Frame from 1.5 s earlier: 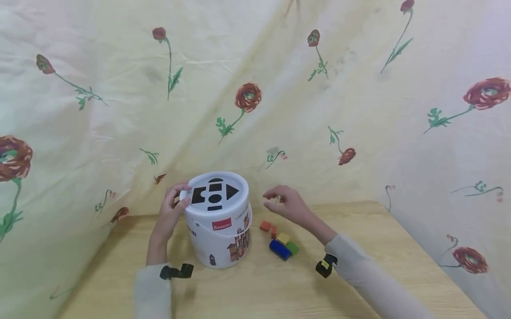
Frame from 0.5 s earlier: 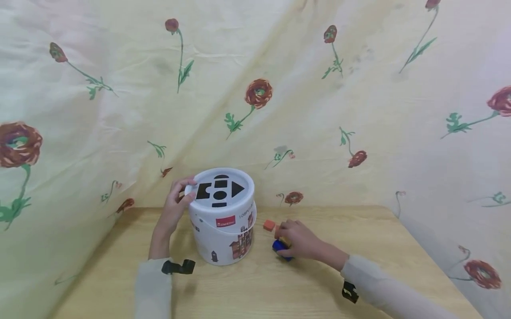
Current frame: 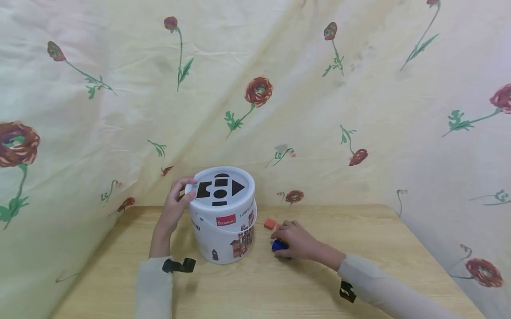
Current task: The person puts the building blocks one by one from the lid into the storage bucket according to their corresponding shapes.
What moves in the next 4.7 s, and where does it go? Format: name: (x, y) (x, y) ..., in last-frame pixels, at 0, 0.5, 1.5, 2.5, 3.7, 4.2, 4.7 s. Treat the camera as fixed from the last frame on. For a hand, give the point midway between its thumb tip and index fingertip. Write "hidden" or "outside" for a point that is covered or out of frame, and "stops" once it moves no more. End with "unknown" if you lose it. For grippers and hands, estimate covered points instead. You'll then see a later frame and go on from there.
blue cylinder block: (280, 247) (279, 249) (273, 244) (268, 221) (241, 184) (224, 184) (221, 185)
right hand: (282, 247) (280, 251) (275, 240) (275, 214) (251, 175) (234, 173) (230, 175)

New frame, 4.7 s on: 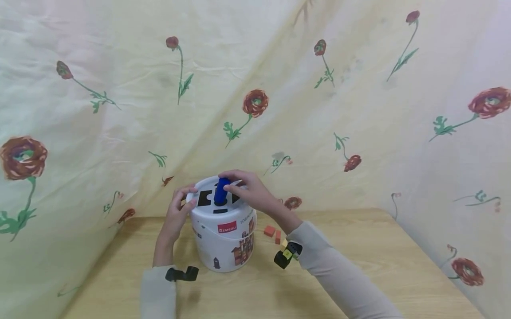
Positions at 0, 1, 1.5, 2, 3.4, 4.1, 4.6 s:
right hand: (230, 182) (226, 189) (224, 194) (226, 196) (274, 188) (282, 222) (284, 235)

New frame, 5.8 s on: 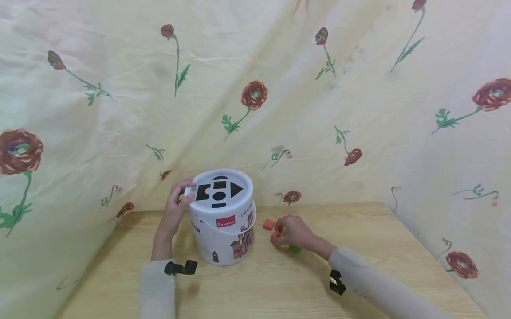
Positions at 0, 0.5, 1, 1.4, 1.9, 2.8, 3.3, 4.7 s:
flat orange block: (275, 235) (273, 222) (263, 189) (239, 188) (223, 199) (217, 201) (216, 202) hidden
right hand: (283, 238) (282, 223) (272, 191) (248, 190) (233, 199) (227, 201) (226, 203) (264, 188)

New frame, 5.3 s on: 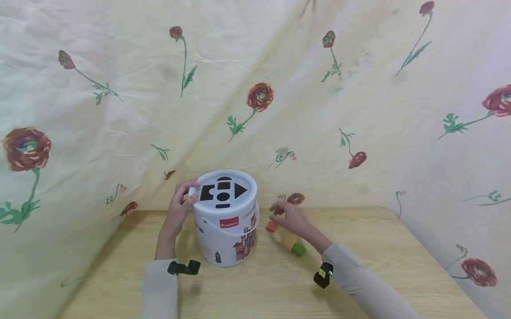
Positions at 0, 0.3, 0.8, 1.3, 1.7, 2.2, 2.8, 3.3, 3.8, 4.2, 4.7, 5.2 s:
flat orange block: (271, 227) (271, 227) (271, 226) (272, 226) (269, 228) (266, 228) (273, 198) (256, 190) (231, 194) (221, 199) stops
right hand: (279, 214) (277, 222) (278, 226) (279, 231) (277, 231) (274, 230) (283, 200) (266, 192) (243, 195) (232, 200) stops

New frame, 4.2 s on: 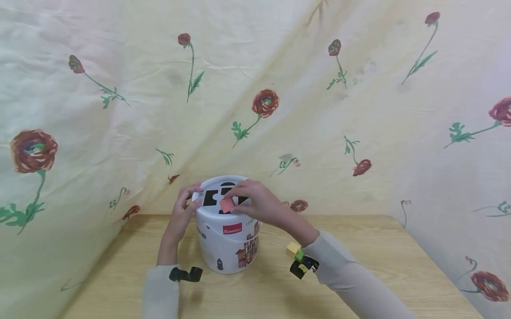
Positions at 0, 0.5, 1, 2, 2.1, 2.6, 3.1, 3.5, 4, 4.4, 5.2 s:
right hand: (236, 205) (233, 206) (234, 204) (233, 205) (233, 205) (232, 209) (234, 208) (235, 206) (248, 201) (271, 204) (297, 239)

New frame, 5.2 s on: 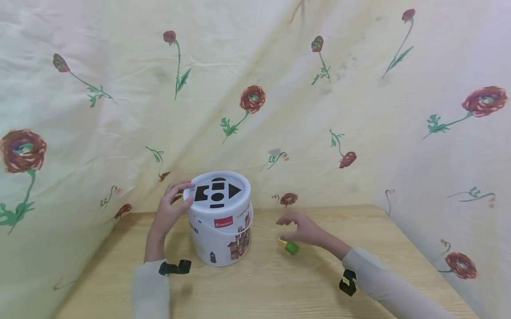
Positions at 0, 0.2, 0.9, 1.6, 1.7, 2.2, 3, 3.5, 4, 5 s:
yellow cube block: (283, 240) (283, 240) (283, 239) (279, 239) (278, 236) (272, 212) (254, 172) (226, 173) (217, 175) (218, 180)
right hand: (287, 230) (289, 235) (292, 240) (289, 238) (287, 236) (281, 213) (261, 174) (235, 174) (227, 176) (227, 180)

